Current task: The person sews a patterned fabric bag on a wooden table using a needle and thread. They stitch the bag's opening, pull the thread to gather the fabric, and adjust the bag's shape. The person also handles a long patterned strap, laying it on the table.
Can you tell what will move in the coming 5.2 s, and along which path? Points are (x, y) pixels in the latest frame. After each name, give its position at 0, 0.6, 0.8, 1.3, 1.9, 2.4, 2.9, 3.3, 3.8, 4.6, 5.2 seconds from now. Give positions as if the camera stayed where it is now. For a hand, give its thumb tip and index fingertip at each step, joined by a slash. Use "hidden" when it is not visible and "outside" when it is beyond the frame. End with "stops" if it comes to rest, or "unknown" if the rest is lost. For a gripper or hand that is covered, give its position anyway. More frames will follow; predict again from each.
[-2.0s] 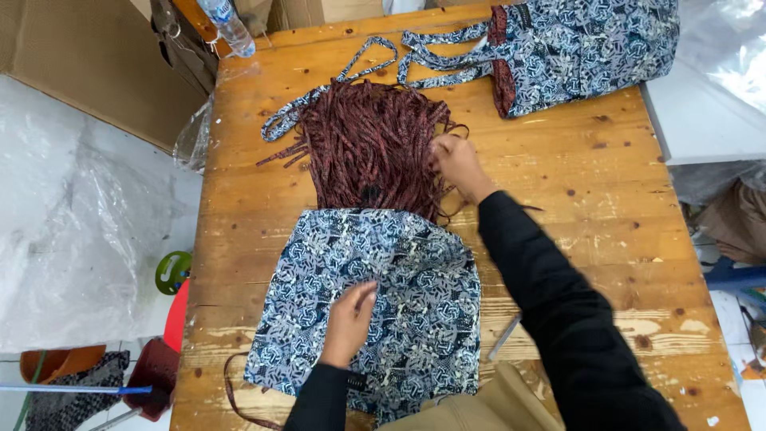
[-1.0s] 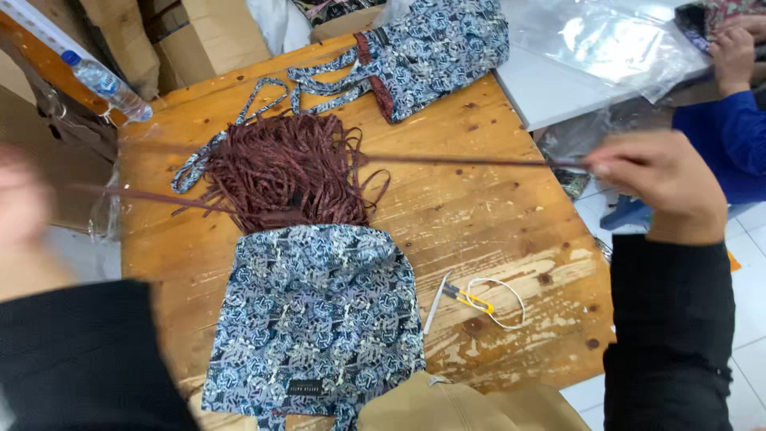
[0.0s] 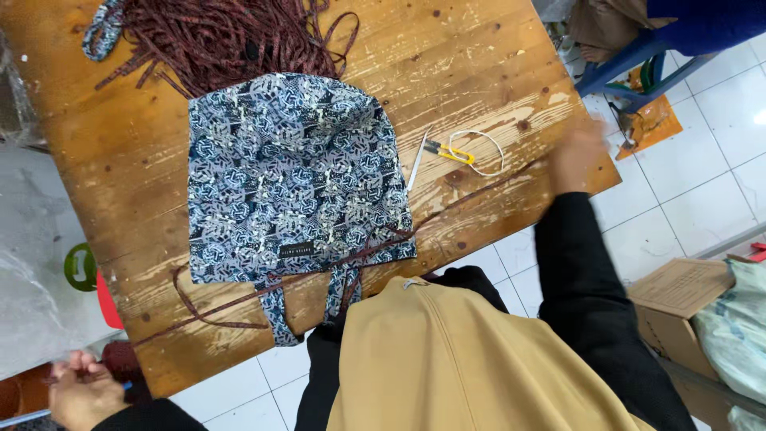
long maroon patterned strap: (371, 249) (426, 223) (451, 206) (381, 221) (473, 191) (476, 191) (478, 195) (472, 201) (438, 222) (496, 167) (492, 171)
long metal threading needle: (416, 162) (420, 140) (365, 210) (408, 220) (351, 204) (346, 207) (347, 210) (358, 219) hidden hidden (401, 230)
left hand: (45, 349)/(50, 343) (302, 235)/(299, 228) (336, 202)/(334, 198) (288, 197)/(282, 188) (358, 216)/(340, 193) (365, 218)/(340, 194) (370, 222)/(343, 194) (364, 226)/(362, 219) (322, 241)/(316, 232) (413, 287)/(413, 278) (377, 248)/(385, 255)
right hand: (559, 134)/(561, 134) (401, 168)/(400, 159) (379, 217)/(374, 211) (406, 226)/(406, 228) (392, 206)/(371, 193) (394, 218)/(369, 201) (388, 220)/(383, 208) (394, 229)/(392, 221) (600, 184)/(592, 178) (603, 132)/(594, 149) (430, 231)/(428, 229)

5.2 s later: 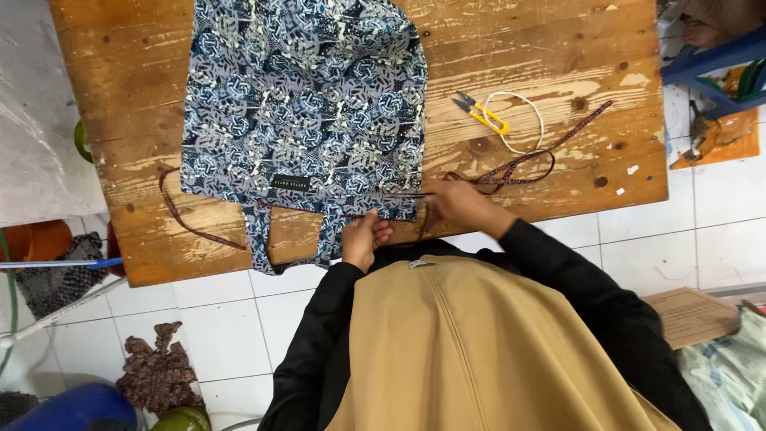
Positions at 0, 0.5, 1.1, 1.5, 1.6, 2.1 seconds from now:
long metal threading needle: (405, 195) (427, 192) (417, 199) (414, 199) (414, 200) (407, 199)
left hand: (374, 207)/(380, 216) (379, 191)/(385, 193) (377, 192)/(373, 211) (376, 194)/(369, 221) (377, 195)/(369, 225) (380, 200)/(378, 206)
right hand: (432, 207)/(431, 204) (451, 205)/(445, 194) (436, 215)/(425, 201) (433, 214)/(423, 199) (433, 216)/(422, 200) (422, 210)/(412, 204)

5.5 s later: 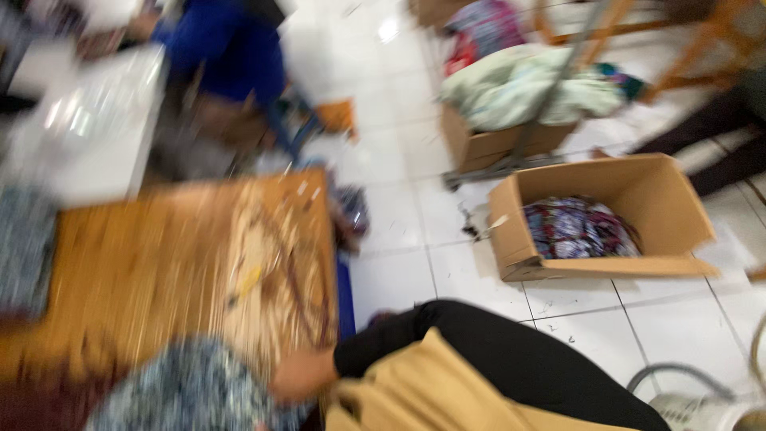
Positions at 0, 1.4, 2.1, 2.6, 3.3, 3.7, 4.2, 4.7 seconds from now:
long maroon patterned strap: (294, 275) (285, 271) (282, 267) (278, 270) (274, 270) (273, 269) stops
right hand: (277, 406)/(275, 394) (281, 365)/(294, 352) (291, 338)/(296, 330) (292, 341)/(294, 338) (294, 359)/(292, 357) (290, 364)/(288, 361) (288, 368)/(291, 366) (284, 371)/(286, 371)

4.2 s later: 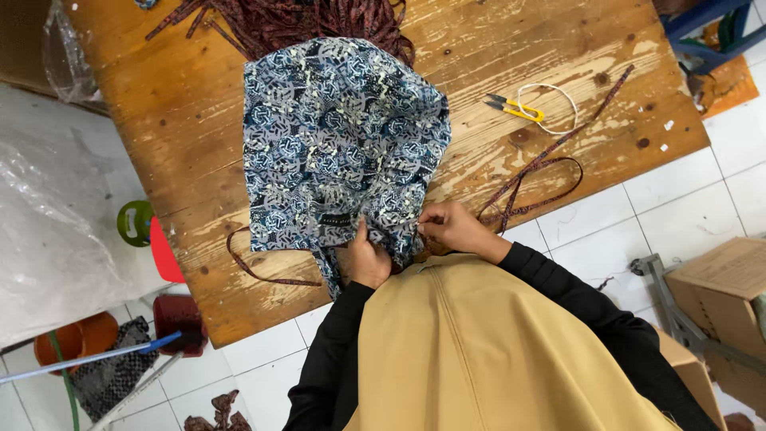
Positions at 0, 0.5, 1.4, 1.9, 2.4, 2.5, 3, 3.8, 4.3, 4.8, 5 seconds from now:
left hand: (360, 216)/(377, 216) (368, 221)/(373, 223) (356, 215)/(379, 211) (375, 221)/(376, 232) (382, 218)/(378, 238) (381, 217)/(379, 233) (381, 214)/(379, 218) (364, 216)/(379, 224) (374, 213)/(373, 221) (392, 217)/(388, 234) (393, 212)/(387, 212)
right hand: (420, 228)/(422, 228) (417, 226)/(416, 225) (414, 223)/(413, 220) (416, 225)/(415, 222) (414, 223)/(408, 213) (413, 223)/(407, 210) (423, 230)/(427, 233) (415, 213)/(415, 210) (413, 219)/(420, 215) (421, 215)/(417, 208) (422, 218)/(413, 211)

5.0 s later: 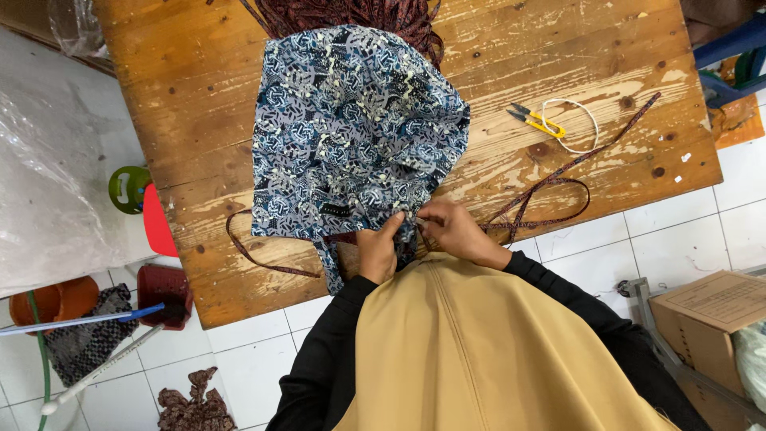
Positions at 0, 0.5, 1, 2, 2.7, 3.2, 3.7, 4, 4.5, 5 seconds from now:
long metal threading needle: (422, 219) (426, 216) (428, 222) hidden hidden hidden hidden hidden (423, 239) (421, 232)
left hand: (399, 215)/(393, 214) (401, 218)/(398, 231) (386, 219)/(391, 214) (387, 221)/(383, 208) (371, 217)/(389, 217) (376, 219)/(377, 209) (389, 222)/(386, 209) (393, 224)/(388, 211) (386, 219)/(383, 221) (391, 224)/(387, 217)
right hand: (427, 224)/(419, 216) (433, 219)/(427, 213) (436, 225)/(429, 220) (431, 235)/(431, 229) (429, 241)/(421, 227) (428, 236)/(432, 235) (427, 232)/(433, 236) (428, 233)/(428, 234) (427, 235)/(429, 230) (420, 234)/(422, 228)

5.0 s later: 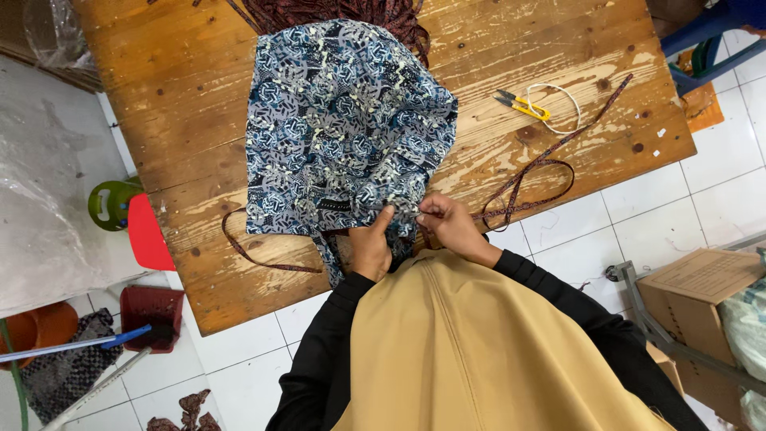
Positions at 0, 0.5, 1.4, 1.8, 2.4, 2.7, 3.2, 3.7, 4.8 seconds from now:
long metal threading needle: (419, 217) (431, 211) (456, 200) hidden hidden hidden hidden hidden hidden
left hand: (389, 210)/(385, 204) (406, 219)/(405, 221) (392, 199)/(394, 195) (399, 206)/(398, 196) (392, 199)/(387, 188) (386, 202)/(379, 192) (390, 198)/(377, 182) (386, 199)/(375, 186) (413, 220)/(401, 213)
right hand: (418, 218)/(420, 213) (415, 209)/(432, 209) (448, 204)/(448, 200) (440, 216)/(441, 209) (432, 212)/(430, 202) (440, 203)/(443, 201) (440, 211)/(441, 200) (434, 208)/(439, 202) (430, 193)/(430, 184)

